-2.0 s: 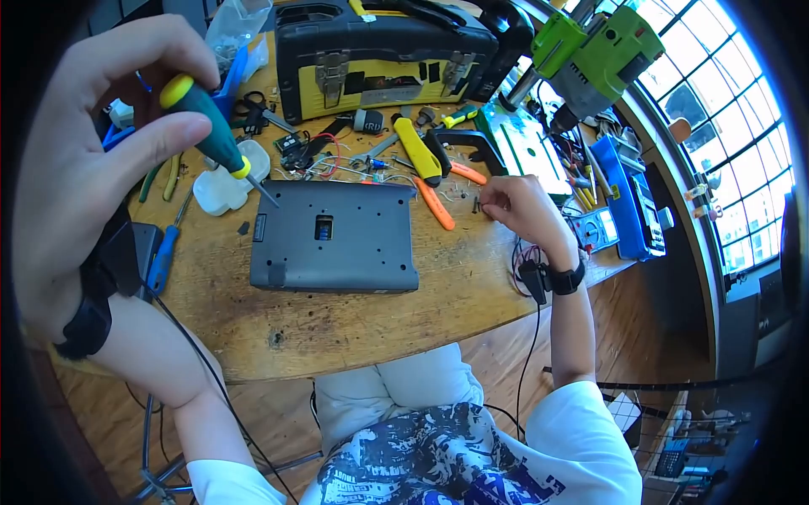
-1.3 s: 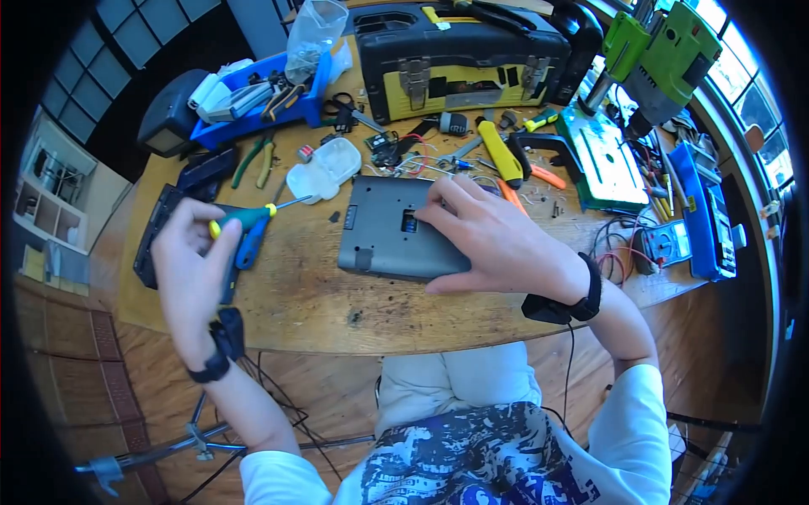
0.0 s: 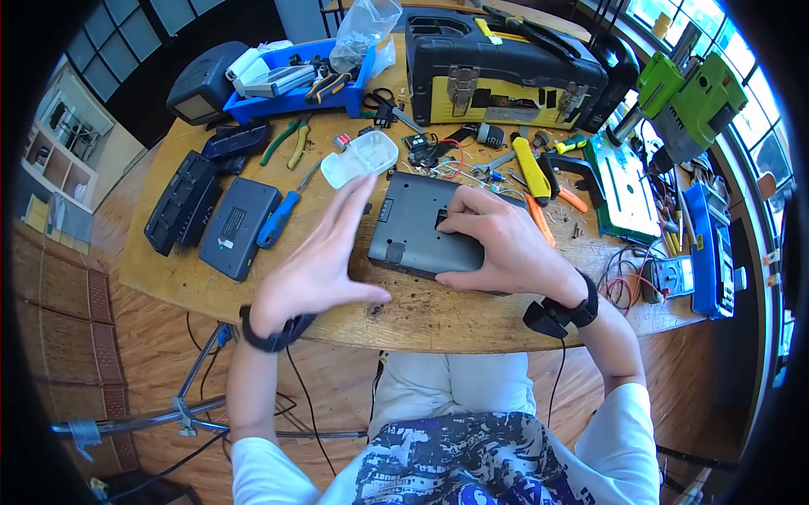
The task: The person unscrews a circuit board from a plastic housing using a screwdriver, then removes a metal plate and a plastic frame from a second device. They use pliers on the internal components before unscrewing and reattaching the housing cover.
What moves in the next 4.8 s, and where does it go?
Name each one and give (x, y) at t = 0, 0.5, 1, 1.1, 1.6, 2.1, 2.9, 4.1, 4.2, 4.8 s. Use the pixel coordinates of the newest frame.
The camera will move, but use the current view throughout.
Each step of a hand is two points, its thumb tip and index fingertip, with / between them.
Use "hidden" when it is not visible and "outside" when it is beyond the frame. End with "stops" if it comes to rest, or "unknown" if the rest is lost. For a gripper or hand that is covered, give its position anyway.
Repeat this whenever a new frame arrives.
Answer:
dark gray plastic housing cover: (445, 231) (449, 231) (446, 229) (447, 228) (452, 234) (454, 244) (455, 248) (453, 242) (461, 244) (462, 238)
left hand: (384, 298)/(371, 172) (395, 275)/(404, 152) (395, 281)/(393, 150) (395, 284)/(391, 148) (402, 292)/(397, 155) (399, 292)/(407, 167) (402, 295)/(401, 169) (402, 297)/(396, 172) (401, 297)/(395, 171) (405, 311)/(390, 178)
right hand: (447, 276)/(450, 234) (451, 276)/(450, 233) (460, 285)/(454, 238) (462, 287)/(456, 238) (451, 291)/(462, 239) (444, 295)/(458, 251) (452, 293)/(447, 181) (459, 285)/(455, 192) (467, 284)/(459, 185) (472, 289)/(449, 177)

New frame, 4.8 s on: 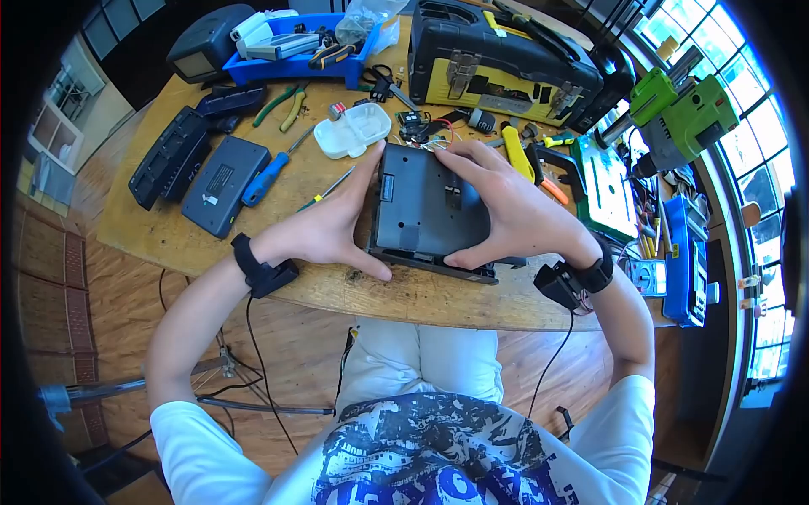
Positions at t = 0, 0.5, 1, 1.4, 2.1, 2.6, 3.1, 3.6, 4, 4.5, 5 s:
dark gray plastic housing cover: (449, 206) (442, 175) (505, 185) (513, 181) (523, 164) (460, 171) (329, 123) (335, 135) (341, 123) (342, 115) (342, 115)
gold metal plate: hidden (444, 237) (444, 237) (444, 237) (444, 237) (452, 235) (460, 233) (465, 225) (471, 195) (472, 175) (450, 191)
left hand: (385, 277)/(384, 146) (399, 225)/(384, 87) (449, 133)/(453, 78) (449, 130)/(450, 97) (497, 172)/(466, 99) (430, 115)/(423, 97) (283, 120)/(281, 109) (289, 128)/(289, 127) (294, 126)/(266, 135) (358, 118)/(357, 89) (414, 206)/(469, 126)
right hand: (454, 259)/(441, 149) (458, 236)/(454, 113) (557, 164)/(456, 155) (571, 153)/(480, 147) (601, 141)/(513, 125) (553, 150)/(501, 148) (503, 261)/(496, 182) (508, 255)/(501, 180) (506, 238)/(517, 154) (505, 221)/(528, 134) (476, 233)/(510, 133)

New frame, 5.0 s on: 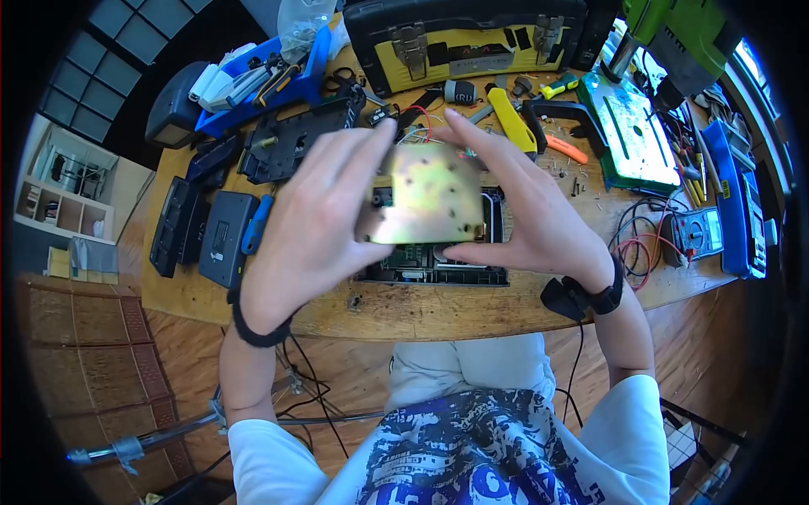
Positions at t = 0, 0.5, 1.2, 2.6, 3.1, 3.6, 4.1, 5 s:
green and yellow screwdriver: (301, 243) (301, 243) (301, 243) (411, 169) (559, 134) (535, 132) (411, 126) (413, 125)
gold metal plate: (420, 196) (297, 144) (301, 137) stops
plastic housing base with green circuit board: (435, 252) (435, 252) (435, 252) (435, 252) (435, 252) (435, 252) (441, 232) (438, 228)
left hand: (378, 229)/(397, 121) (289, 191)/(286, 112) (295, 179)/(291, 104) (408, 182)/(405, 151) (422, 300)/(430, 157) (405, 276)/(433, 136) (379, 265)/(399, 172) (376, 264)/(394, 172)
right hand: (455, 242)/(450, 111) (477, 187)/(474, 107) (474, 193)/(461, 122) (464, 216)/(438, 162) (570, 128)/(560, 107) (524, 138)/(533, 93) (412, 139)/(395, 94) (414, 134)/(398, 89)

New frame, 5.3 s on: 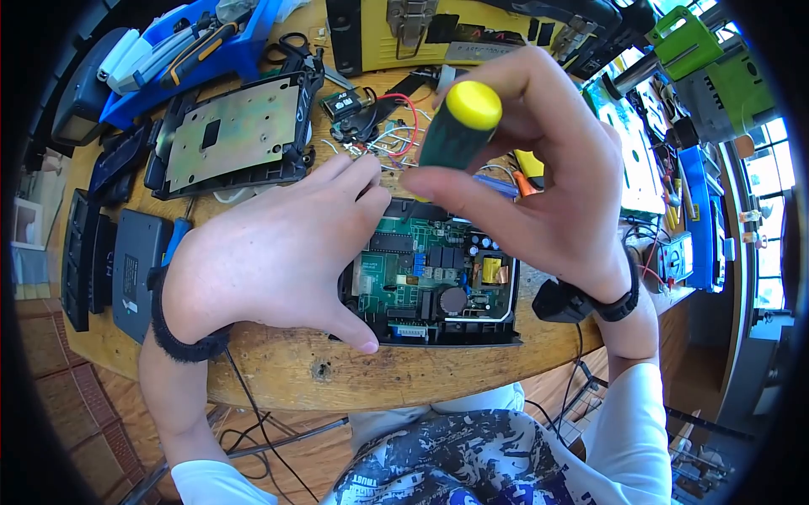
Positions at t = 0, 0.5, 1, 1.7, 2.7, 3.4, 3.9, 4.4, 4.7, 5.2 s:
green and yellow screwdriver: (445, 150) (454, 160) (435, 174) (485, 178) (443, 166) hidden hidden hidden hidden hidden
left hand: (354, 332)/(384, 199) (353, 331)/(391, 199) (355, 353)/(380, 220) (441, 145)/(486, 87) (378, 129)/(419, 90) (354, 221)/(363, 173) (334, 111)/(349, 79) unknown
right hand: (423, 178)/(437, 90) (413, 194)/(473, 129) (410, 200)/(474, 114) (420, 214)/(441, 161) (405, 226)/(409, 204) (398, 216)/(404, 204) (400, 211)/(402, 199) unknown

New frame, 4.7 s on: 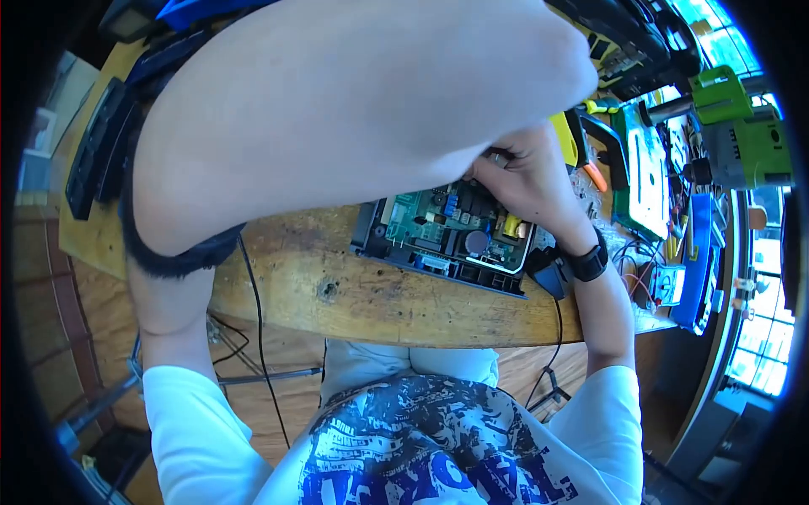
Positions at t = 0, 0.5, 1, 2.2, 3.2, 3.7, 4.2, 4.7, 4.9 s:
green and yellow screwdriver: hidden hidden (499, 125) (523, 99) (544, 118) (536, 124) hidden hidden hidden
plastic housing base with green circuit board: (445, 227) (448, 230) (448, 222) (453, 229) (451, 229) (460, 231) (450, 243) stops
left hand: (443, 102)/(476, 74) (494, 212)/(526, 195) (470, 87)/(493, 68) (508, 102)/(523, 52) (542, 134)/(534, 80) (517, 130)/(540, 80) (533, 133)/(572, 92) (513, 149)/(570, 109) (520, 161)/(570, 116)
right hand: (447, 156)/(451, 141) (449, 165)/(459, 151) (444, 161)/(465, 155) (458, 163)/(462, 145) (478, 181)/(463, 162) (480, 179)/(464, 157) (461, 180)/(467, 172) (429, 165)/(450, 165) (428, 165)/(443, 160)

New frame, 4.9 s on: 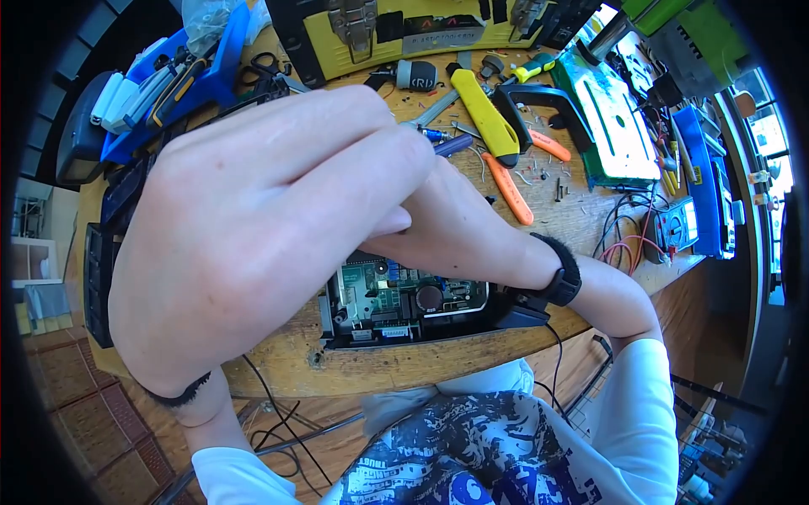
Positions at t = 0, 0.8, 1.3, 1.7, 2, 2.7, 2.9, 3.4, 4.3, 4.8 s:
green and yellow screwdriver: hidden hidden (360, 164) (333, 223) hidden hidden hidden hidden (377, 192) (352, 217)
plastic housing base with green circuit board: (411, 283) (400, 285) (401, 284) (394, 292) (393, 291) (391, 295) (393, 292) (387, 293) (393, 291) (397, 288)
left hand: (377, 225)/(399, 152) (357, 225)/(356, 141) (331, 209)/(315, 141) (343, 198)/(351, 135) (314, 138)/(310, 86) (372, 195)/(353, 148) (376, 181)/(357, 133) (372, 200)/(304, 157) (360, 233)/(345, 177) (344, 254)/(363, 169)
right hand: (345, 230)/(364, 214) (350, 236)/(377, 215) (352, 238)/(385, 219) (355, 236)/(382, 218) (356, 230)/(375, 211) (365, 233)/(372, 207) (369, 226)/(377, 200) (349, 235)/(360, 213) (350, 242)/(364, 214) (360, 243)/(369, 216)

